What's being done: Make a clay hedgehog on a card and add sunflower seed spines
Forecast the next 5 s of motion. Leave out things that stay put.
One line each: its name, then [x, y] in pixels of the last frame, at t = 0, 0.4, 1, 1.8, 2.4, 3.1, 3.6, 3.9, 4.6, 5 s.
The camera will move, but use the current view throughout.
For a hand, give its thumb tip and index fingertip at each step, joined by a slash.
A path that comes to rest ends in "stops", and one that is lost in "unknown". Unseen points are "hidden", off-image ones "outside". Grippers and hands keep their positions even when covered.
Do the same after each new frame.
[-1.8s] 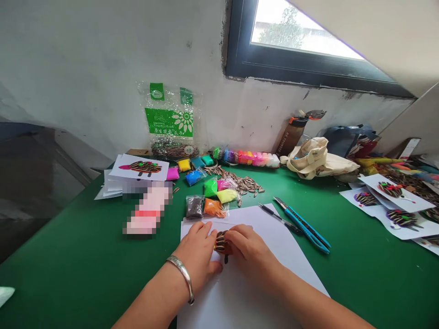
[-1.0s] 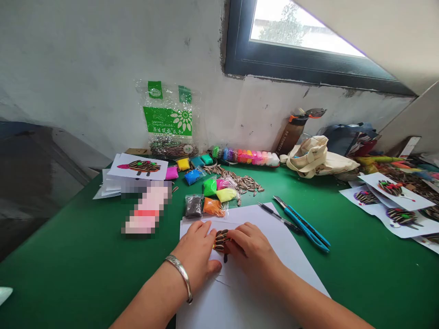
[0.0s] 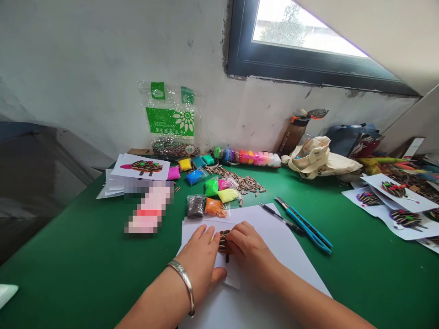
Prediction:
left hand: [221, 270]/[220, 236] [223, 270]/[222, 236] [224, 272]/[221, 236] [217, 271]/[218, 235] [224, 263]/[217, 230] stops
right hand: [228, 240]/[230, 251] [235, 238]/[235, 246] [232, 238]/[235, 250] [248, 227]/[241, 222] [241, 204]/[241, 209] [233, 228]/[233, 233] [234, 228]/[234, 236] [232, 230]/[233, 238] [234, 231]/[232, 238] [235, 230]/[233, 237]

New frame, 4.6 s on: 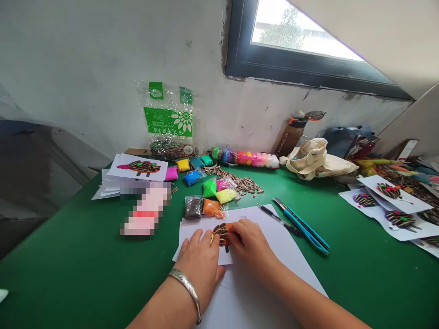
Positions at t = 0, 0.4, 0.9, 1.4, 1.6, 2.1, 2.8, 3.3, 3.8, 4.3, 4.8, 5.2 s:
left hand: [219, 268]/[220, 239] [219, 267]/[218, 237] [217, 265]/[217, 237] [218, 264]/[218, 237] [219, 264]/[218, 240] [221, 267]/[220, 240] [219, 266]/[219, 241] [219, 266]/[219, 241] [221, 267]/[221, 244] [219, 240]/[218, 236] stops
right hand: [232, 233]/[230, 240] [233, 232]/[230, 239] [242, 200]/[235, 204] [239, 222]/[237, 222] [231, 238]/[223, 239] [235, 237]/[226, 242] [232, 238]/[228, 246] [234, 238]/[232, 247] [235, 237]/[231, 245] [231, 240]/[231, 245] [232, 237]/[233, 244] [234, 237]/[233, 245]

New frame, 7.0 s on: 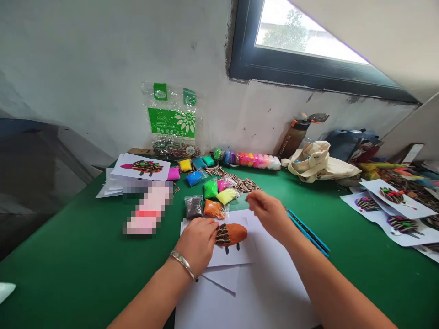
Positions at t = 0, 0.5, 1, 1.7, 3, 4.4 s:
right hand: [250, 201]/[246, 203] [239, 223]/[234, 226] [235, 221]/[233, 228] [238, 223]/[238, 231] [237, 199]/[231, 201] [242, 232]/[237, 237]

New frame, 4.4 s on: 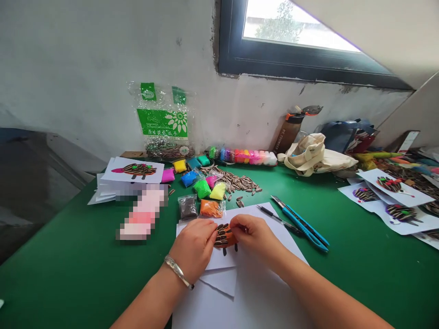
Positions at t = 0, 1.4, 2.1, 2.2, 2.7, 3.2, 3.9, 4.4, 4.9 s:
left hand: [215, 231]/[221, 227] [217, 237]/[224, 234] [218, 239]/[224, 231] [218, 240]/[224, 229] [216, 237]/[220, 232] [216, 236]/[222, 230] [219, 238]/[226, 234] [219, 239]/[227, 237] [220, 239]/[225, 239]
right hand: [238, 231]/[233, 236] [235, 229]/[234, 236] [246, 208]/[241, 211] [247, 202]/[242, 206] [239, 196]/[236, 198] [238, 231]/[232, 234] [235, 230]/[230, 236] [233, 231]/[230, 238] [237, 231]/[235, 239]

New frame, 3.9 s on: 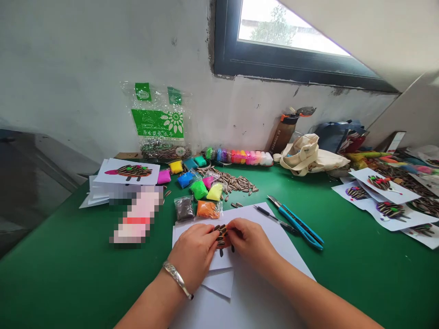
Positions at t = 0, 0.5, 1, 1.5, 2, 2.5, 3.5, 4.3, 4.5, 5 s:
right hand: [232, 231]/[227, 237] [230, 233]/[227, 239] [234, 232]/[233, 241] [232, 234]/[231, 242] [232, 235]/[230, 243] [245, 206]/[241, 209] [234, 235]/[226, 237] [232, 237]/[226, 241] stops

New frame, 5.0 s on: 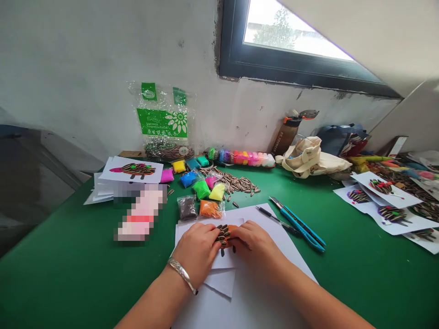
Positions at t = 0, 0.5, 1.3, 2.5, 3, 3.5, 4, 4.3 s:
left hand: [218, 240]/[223, 237] [219, 240]/[223, 239] [219, 240]/[223, 237] [211, 238]/[214, 241] [211, 237]/[216, 235] [209, 239]/[216, 235] [200, 244]/[214, 236] [203, 248]/[213, 240]
right hand: [233, 237]/[229, 243] [229, 236]/[229, 244] [231, 237]/[231, 242] [237, 205]/[231, 205] [254, 225]/[246, 225] [251, 231]/[243, 231] stops

